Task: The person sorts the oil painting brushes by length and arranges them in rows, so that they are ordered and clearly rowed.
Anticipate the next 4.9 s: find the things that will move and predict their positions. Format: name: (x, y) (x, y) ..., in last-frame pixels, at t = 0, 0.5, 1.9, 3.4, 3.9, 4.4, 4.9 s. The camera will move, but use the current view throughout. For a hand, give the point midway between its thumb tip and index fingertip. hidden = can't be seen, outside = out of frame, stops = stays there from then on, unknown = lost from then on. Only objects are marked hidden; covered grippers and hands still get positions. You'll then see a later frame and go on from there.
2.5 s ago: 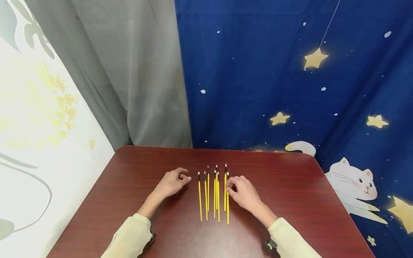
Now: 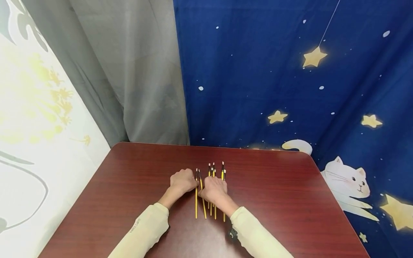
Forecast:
yellow paintbrush: (196, 193) (196, 189) (196, 162) stops
yellow paintbrush: (203, 193) (206, 187) (201, 162) stops
left hand: (190, 185) (191, 181) (192, 157) (192, 157) (192, 157) (194, 155) (204, 161)
right hand: (200, 193) (204, 188) (199, 164) (197, 163) (198, 163) (203, 160) (210, 165)

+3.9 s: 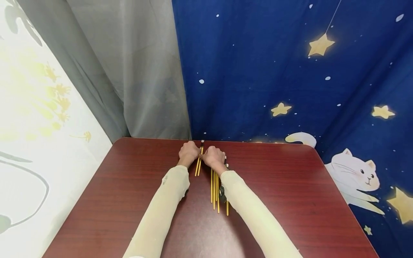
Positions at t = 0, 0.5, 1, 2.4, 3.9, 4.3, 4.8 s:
yellow paintbrush: (212, 181) (212, 181) (212, 181) (212, 180) (212, 181) (212, 181) (210, 170)
yellow paintbrush: (217, 189) (217, 189) (217, 189) (219, 190) (220, 193) (220, 193) (218, 179)
left hand: (194, 153) (196, 151) (206, 156) (205, 185) (205, 188) (206, 187) (204, 177)
right hand: (200, 158) (205, 155) (212, 160) (219, 190) (216, 193) (218, 194) (217, 180)

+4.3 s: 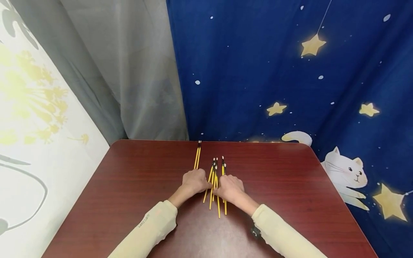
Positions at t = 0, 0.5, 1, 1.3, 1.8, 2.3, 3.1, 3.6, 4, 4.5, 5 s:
yellow paintbrush: (209, 181) (207, 170) (205, 162) (202, 159) stops
yellow paintbrush: (217, 192) (215, 178) (211, 167) (208, 163) (207, 160) (207, 159) (204, 159) stops
left hand: (203, 187) (201, 176) (199, 168) (197, 163) (196, 161) (195, 160) (196, 161) (196, 160) (204, 163) (208, 173) (206, 184)
right hand: (215, 193) (214, 179) (210, 169) (207, 163) (205, 161) (205, 160) (204, 158) (205, 160) (209, 167) (212, 178) (213, 186)

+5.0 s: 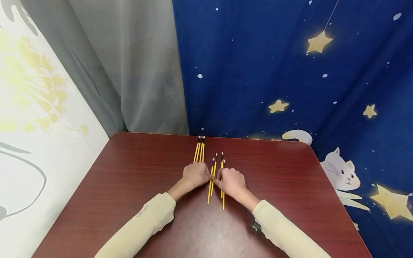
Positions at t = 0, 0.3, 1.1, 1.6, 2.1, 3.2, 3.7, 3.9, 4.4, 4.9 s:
yellow paintbrush: (211, 181) (211, 181) (210, 181) (210, 181) (210, 181) (209, 174) (207, 167) (207, 161) (207, 155) (206, 153)
yellow paintbrush: (214, 175) (214, 174) (214, 176) (214, 177) (214, 176) (215, 170) (214, 162) (212, 159) (212, 156) (209, 154)
left hand: (205, 179) (205, 181) (203, 180) (204, 180) (205, 180) (203, 175) (202, 166) (201, 160) (201, 155) (202, 152)
right hand: (212, 181) (211, 183) (213, 185) (214, 188) (213, 188) (213, 184) (210, 175) (210, 172) (209, 167) (207, 163)

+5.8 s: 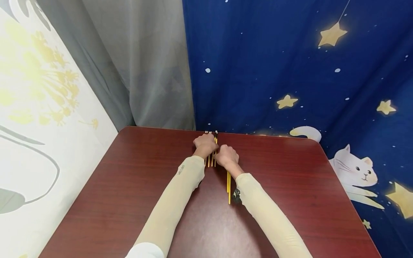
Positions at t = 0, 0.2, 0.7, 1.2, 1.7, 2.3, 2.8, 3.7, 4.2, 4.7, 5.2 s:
left hand: (211, 146) (211, 146) (210, 147) (210, 146) (212, 146) (219, 154) (222, 164) (224, 171) stops
right hand: (215, 157) (215, 157) (215, 157) (215, 158) (214, 159) (220, 164) (227, 176) (227, 179) stops

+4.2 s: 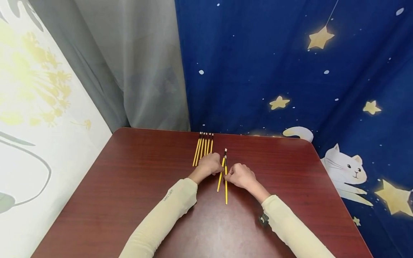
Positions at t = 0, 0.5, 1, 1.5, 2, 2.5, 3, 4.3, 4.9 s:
yellow paintbrush: (222, 170) (223, 170) (223, 170) (220, 171) (213, 174) (203, 181) (192, 188) (187, 195) (187, 195)
yellow paintbrush: (226, 180) (227, 180) (226, 180) (226, 178) (222, 177) (213, 183) (203, 192) (195, 196) (193, 197)
left hand: (216, 171) (218, 171) (218, 171) (215, 171) (208, 176) (198, 183) (187, 191) (180, 197) (181, 197)
right hand: (224, 180) (225, 181) (224, 181) (223, 179) (219, 178) (210, 183) (200, 192) (190, 196) (194, 196)

